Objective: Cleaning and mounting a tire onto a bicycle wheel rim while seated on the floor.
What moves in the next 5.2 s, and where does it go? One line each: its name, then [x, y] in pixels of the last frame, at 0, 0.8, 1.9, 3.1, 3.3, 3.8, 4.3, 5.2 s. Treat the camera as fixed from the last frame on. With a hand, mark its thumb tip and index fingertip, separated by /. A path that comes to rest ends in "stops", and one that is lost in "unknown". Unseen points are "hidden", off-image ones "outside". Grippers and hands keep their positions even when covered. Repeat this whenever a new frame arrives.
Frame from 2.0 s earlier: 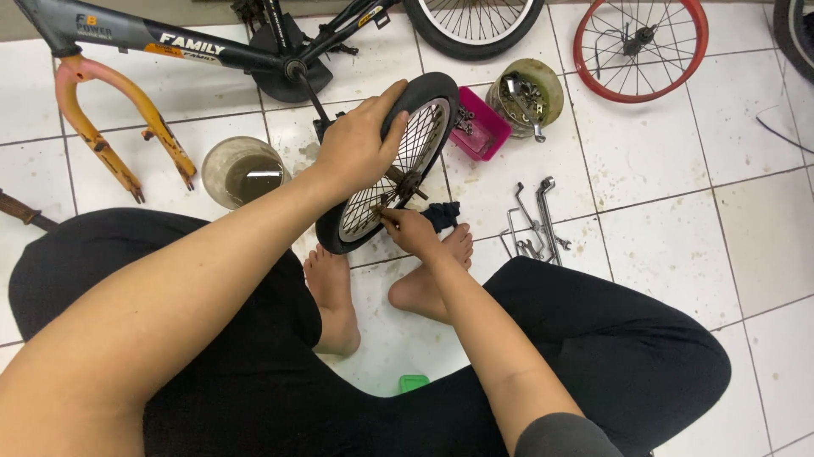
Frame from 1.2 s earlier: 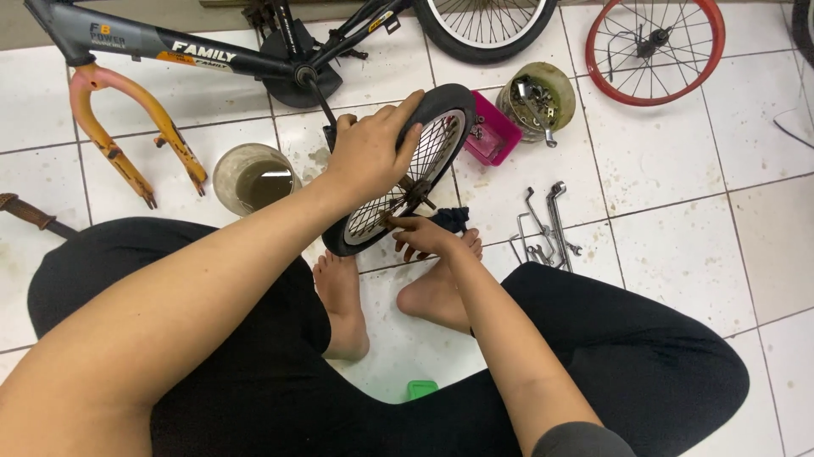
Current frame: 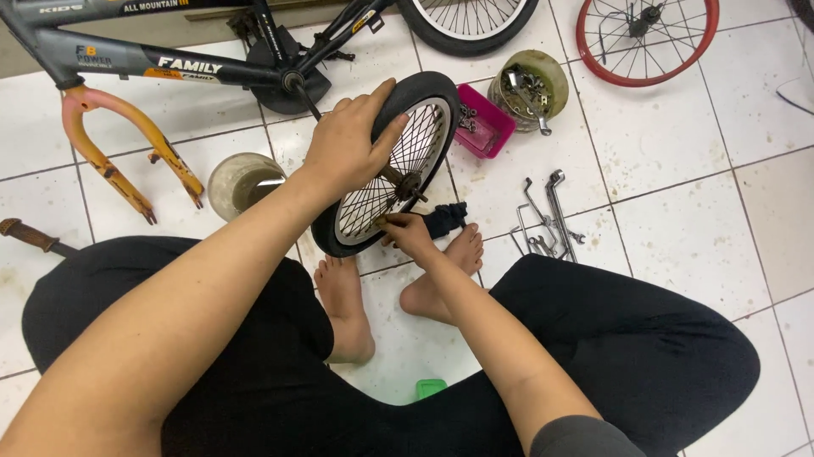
small spoked wheel with black tire and white rim: [387, 165] [381, 170] [406, 189] [397, 183] [392, 177] [372, 159] [410, 179] [412, 171]
small brown scouring pad: [384, 223] [389, 222] [373, 227] [371, 233] [378, 230] [467, 132] [489, 102] [453, 105]
left hand: [403, 117]/[390, 80] [391, 117]/[374, 77] [416, 162]/[423, 129] [410, 158]/[413, 121] [403, 142]/[404, 102] [378, 119]/[359, 94] [446, 143]/[427, 127] [416, 104]/[389, 103]
right hand: [379, 223]/[376, 222] [387, 230]/[387, 224] [370, 262]/[370, 225] [366, 235]/[365, 222] [380, 234]/[370, 223] [470, 141]/[472, 126] [493, 101]/[497, 92] [442, 106]/[450, 96]

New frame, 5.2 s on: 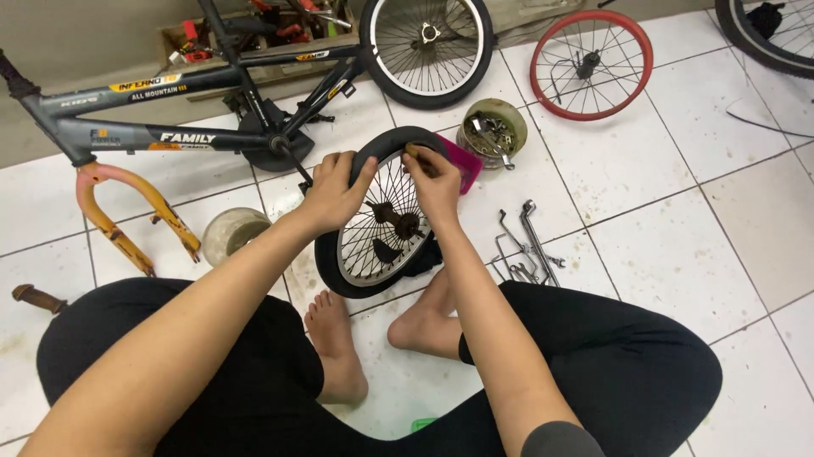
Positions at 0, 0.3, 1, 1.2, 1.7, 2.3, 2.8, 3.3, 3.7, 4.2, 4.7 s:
small spoked wheel with black tire and white rim: [382, 213] [374, 212] [337, 202] [332, 200] [346, 197] [344, 199] [355, 206] [358, 225] [343, 220] stops
small brown scouring pad: [415, 154] [354, 187] [317, 235] [316, 235] [333, 228] [332, 276] [334, 270] [450, 180] [378, 171] [374, 174] [334, 201]
left hand: [375, 156]/[358, 158] [354, 147]/[344, 155] [313, 141]/[301, 145] [323, 139]/[310, 141] [356, 152]/[346, 149] [359, 157]/[348, 153] [382, 191]/[369, 163] [384, 194]/[362, 172] [351, 156]/[339, 168] [354, 160]/[338, 170] [344, 161]/[325, 170]
right hand: [405, 156]/[412, 147] [346, 192]/[345, 182] [313, 240]/[307, 234] [314, 235]/[307, 230] [317, 224]/[323, 216] [328, 281]/[324, 275] [329, 272]/[325, 268] [448, 192]/[450, 187] [379, 176]/[372, 172] [369, 184]/[372, 173] [323, 213]/[324, 210]

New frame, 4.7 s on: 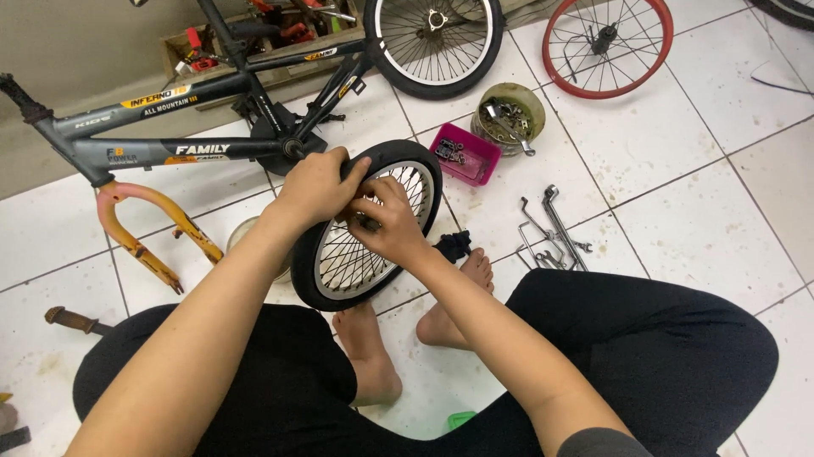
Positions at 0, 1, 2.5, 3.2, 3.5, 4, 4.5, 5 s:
small spoked wheel with black tire and white rim: [366, 226] [360, 229] [368, 229] [386, 205] [385, 199] [380, 191] [384, 184] [390, 186]
small brown scouring pad: [360, 203] [363, 197] [408, 179] [451, 174] [445, 192] [408, 239] stops
left hand: [368, 162]/[347, 171] [355, 174]/[334, 175] [376, 188]/[355, 169] [396, 181]/[380, 158] [397, 178]/[381, 152] [390, 167]/[374, 142] [393, 166]/[375, 146] [396, 175]/[385, 145]
right hand: [349, 216]/[351, 213] [367, 203]/[363, 200] [404, 177]/[404, 167] [452, 177]/[451, 167] [446, 192]/[444, 188] [404, 237]/[405, 229] [404, 241]/[411, 245] [402, 238]/[402, 238]

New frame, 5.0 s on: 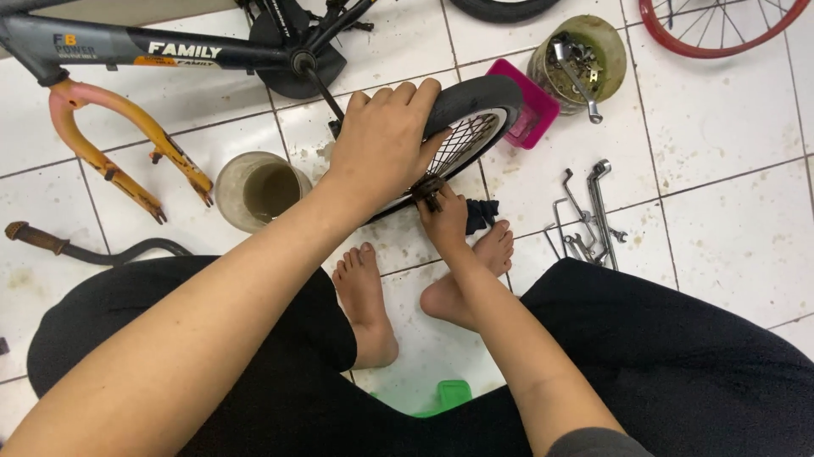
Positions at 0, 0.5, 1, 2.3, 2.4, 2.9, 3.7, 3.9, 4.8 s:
small spoked wheel with black tire and white rim: [430, 152] [427, 170] [426, 163] [415, 182] [415, 182] [415, 179] [412, 175] [411, 171] [422, 176]
small brown scouring pad: [429, 193] [422, 204] [415, 202] [397, 213] [399, 214] [396, 216] [395, 215] [398, 224] [416, 222]
left hand: [439, 138]/[433, 96] [435, 156]/[428, 115] [430, 145]/[421, 106] [438, 149]/[412, 135] [438, 152]/[413, 138] [436, 145]/[409, 131] [433, 139]/[405, 126] [432, 129]/[404, 119] [465, 143]/[437, 127]
right hand: [420, 194]/[420, 194] [412, 201]/[416, 212] [403, 199]/[409, 212] [396, 219]/[395, 212] [396, 218]/[396, 210] [395, 220]/[391, 213] [396, 221]/[390, 213] [399, 226]/[393, 220] [409, 221]/[408, 223]

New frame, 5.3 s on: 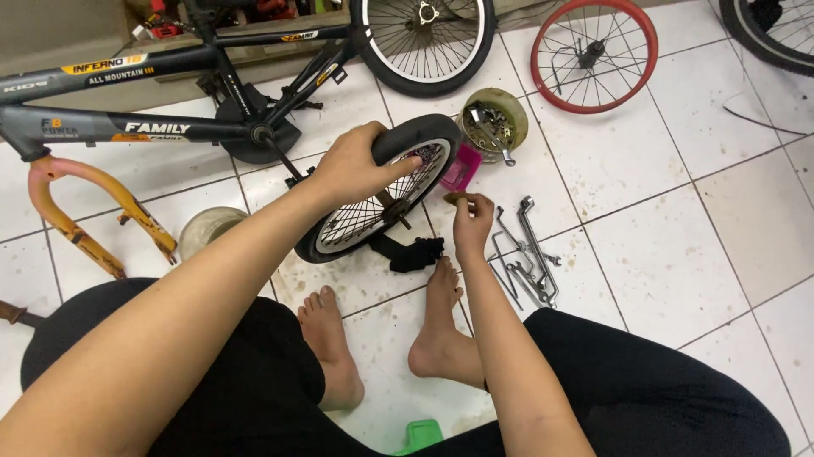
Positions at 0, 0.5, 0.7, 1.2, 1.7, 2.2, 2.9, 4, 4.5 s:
small spoked wheel with black tire and white rim: [378, 189] [376, 205] [368, 211] [365, 207] [355, 201] [350, 201] [366, 208] [376, 215] [368, 211]
small brown scouring pad: [455, 199] [456, 157] [435, 154] [387, 170] [297, 256] [392, 250] [374, 185] [421, 219] [404, 236]
left hand: [414, 161]/[388, 140] [411, 159]/[384, 154] [394, 154]/[373, 166] [384, 156]/[367, 163] [351, 140]/[339, 148] [343, 135]/[330, 138] [383, 149]/[364, 154] [395, 172]/[375, 168] [387, 169]/[371, 160]
right hand: [460, 200]/[457, 197] [451, 159]/[457, 155] [426, 156]/[434, 153] [379, 171]/[383, 166] [294, 263]/[291, 261] [384, 251]/[389, 246] [371, 185]/[372, 174] [413, 223]/[419, 217] [401, 238]/[403, 230]

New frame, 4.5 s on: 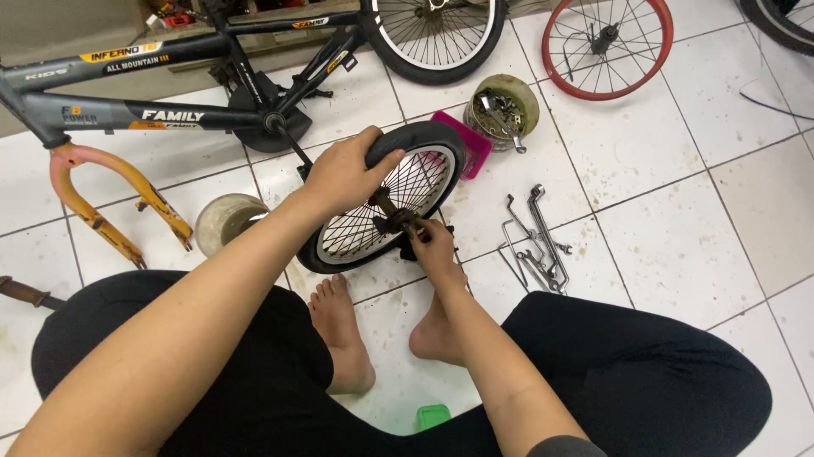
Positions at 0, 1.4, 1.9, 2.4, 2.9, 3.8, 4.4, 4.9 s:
small spoked wheel with black tire and white rim: [382, 198] [372, 204] [368, 208] [369, 205] [376, 207] [379, 210] [386, 217] [377, 208]
small brown scouring pad: [415, 226] [403, 228] [404, 232] [403, 232] [408, 239] [397, 243] [394, 247] [385, 252]
left hand: [400, 155]/[384, 148] [386, 159]/[359, 145] [377, 183]/[346, 155] [381, 175]/[346, 149] [399, 182]/[365, 152] [404, 187]/[373, 156] [420, 198]/[391, 172] [398, 176]/[367, 156]
right hand: [412, 228]/[414, 220] [399, 237]/[397, 230] [398, 233]/[404, 250] [397, 233]/[399, 234] [394, 237]/[400, 240] [393, 251]/[390, 245] [391, 249]/[389, 249] [381, 257]/[378, 251]

